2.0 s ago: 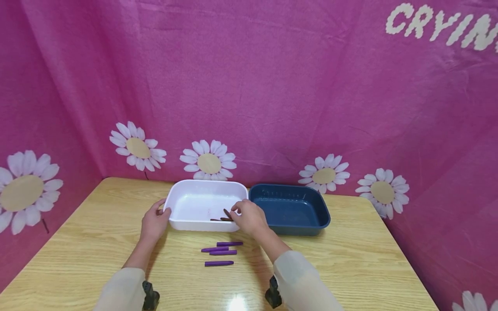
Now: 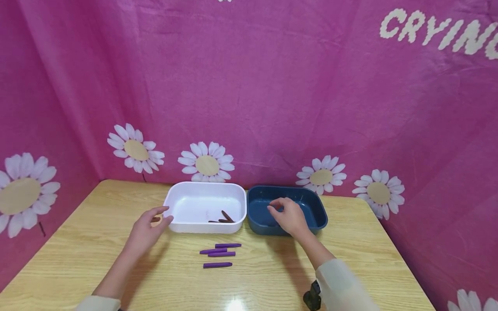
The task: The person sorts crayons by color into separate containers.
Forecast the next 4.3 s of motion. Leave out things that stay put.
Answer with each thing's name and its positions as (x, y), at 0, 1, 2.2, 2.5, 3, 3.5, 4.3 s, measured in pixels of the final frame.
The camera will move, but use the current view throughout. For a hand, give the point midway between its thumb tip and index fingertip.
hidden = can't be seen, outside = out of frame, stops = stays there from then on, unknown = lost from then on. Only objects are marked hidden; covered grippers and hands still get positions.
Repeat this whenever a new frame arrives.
left hand: (177, 209) (192, 218) (219, 248) (220, 257) (218, 261) (219, 263) (222, 259)
right hand: (271, 205) (302, 200) (320, 206) stops

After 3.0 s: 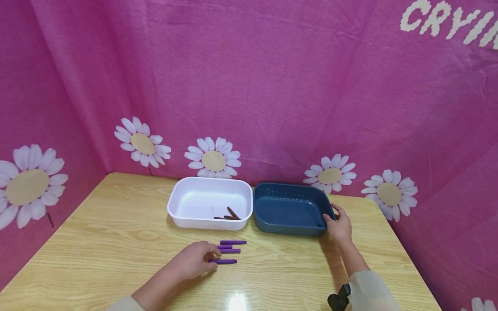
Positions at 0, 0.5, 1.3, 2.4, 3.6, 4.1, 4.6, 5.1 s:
purple crayon: (223, 262) (224, 262) (227, 258) (245, 230) (269, 216) (276, 216) (280, 217) (281, 218)
left hand: (223, 259) (224, 261) (227, 256) (245, 228) (270, 214) (277, 214) (280, 214) (281, 215)

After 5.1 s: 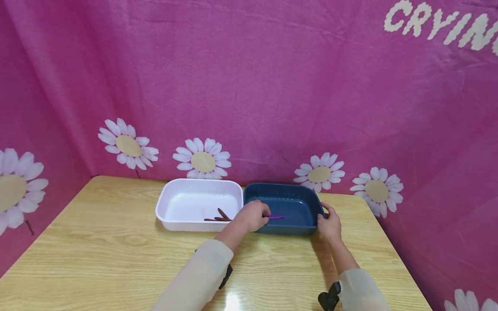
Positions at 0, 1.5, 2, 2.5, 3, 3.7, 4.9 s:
left hand: (272, 215) (254, 213) (245, 221) (237, 229) (230, 237) (223, 247) (221, 252)

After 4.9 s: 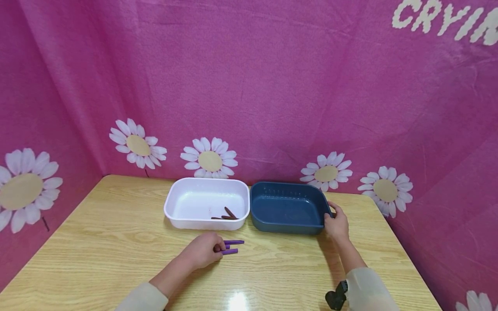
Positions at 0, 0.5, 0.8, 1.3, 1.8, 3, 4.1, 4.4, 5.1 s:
purple crayon: (226, 251) (225, 253) (227, 250) (236, 239) (243, 229) (264, 213) (271, 212) (273, 214) (268, 216)
left hand: (228, 250) (226, 250) (227, 248) (236, 238) (244, 227) (264, 212) (271, 211) (272, 213) (275, 213)

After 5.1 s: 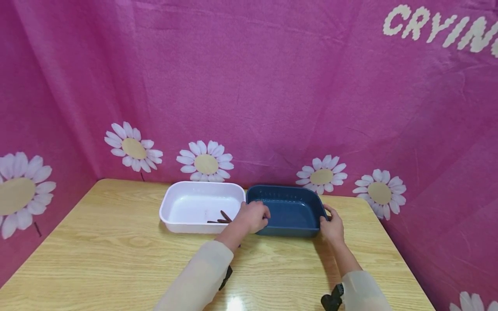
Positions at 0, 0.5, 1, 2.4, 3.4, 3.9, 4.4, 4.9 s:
left hand: (271, 216) (270, 217) (269, 221) (253, 233) (228, 241) (222, 246) (217, 247) (214, 246)

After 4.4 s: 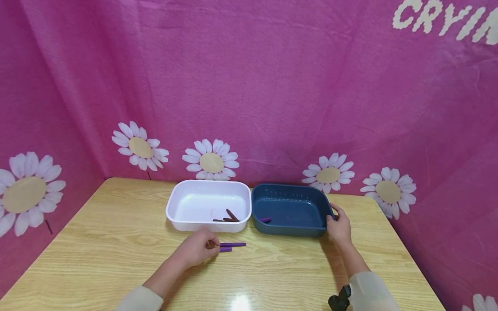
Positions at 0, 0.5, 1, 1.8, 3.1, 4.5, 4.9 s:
purple crayon: (223, 250) (223, 250) (223, 250) (220, 250) (221, 245) (238, 227) (243, 225)
left hand: (223, 245) (220, 244) (221, 247) (222, 248) (224, 244) (240, 226) (244, 225)

